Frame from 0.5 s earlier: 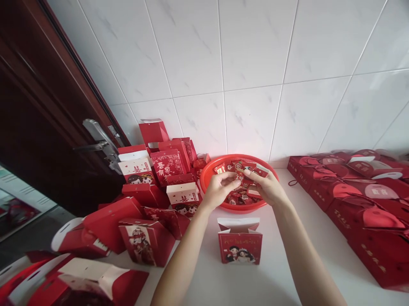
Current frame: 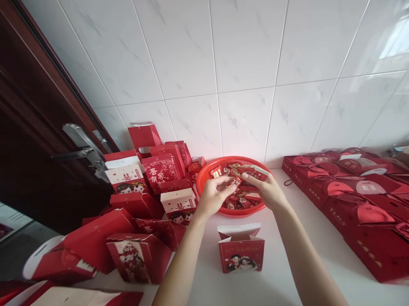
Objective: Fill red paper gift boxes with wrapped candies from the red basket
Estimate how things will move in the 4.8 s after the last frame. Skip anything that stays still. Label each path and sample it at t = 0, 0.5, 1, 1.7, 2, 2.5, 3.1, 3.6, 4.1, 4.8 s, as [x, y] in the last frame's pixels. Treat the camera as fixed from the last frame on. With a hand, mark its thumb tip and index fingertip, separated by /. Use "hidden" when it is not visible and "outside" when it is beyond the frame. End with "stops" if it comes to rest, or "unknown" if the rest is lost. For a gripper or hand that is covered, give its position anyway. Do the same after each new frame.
open red gift box with cartoon couple: [242, 250] [242, 250] [242, 250] [242, 250] [242, 247] [243, 244] [244, 243] [246, 239] [245, 241] [248, 246]
handful of wrapped candies: [249, 174] [256, 174] [259, 176] [270, 192] [263, 199] [256, 202] [265, 198] [271, 199] [271, 202] [264, 205]
left hand: [240, 185]/[239, 180] [244, 187]/[240, 179] [246, 187]/[237, 181] [231, 234]/[241, 235] [232, 227]/[239, 228] [230, 241]/[231, 220] [230, 245]/[238, 224] [230, 240]/[241, 231] [229, 241]/[241, 227] [245, 225]/[236, 225]
right hand: [242, 173]/[239, 168] [246, 177]/[245, 168] [249, 176]/[248, 169] [254, 202]/[250, 185] [251, 210]/[243, 196] [245, 212]/[233, 198] [255, 209]/[246, 192] [260, 211]/[250, 194] [262, 216]/[251, 200] [259, 216]/[247, 203]

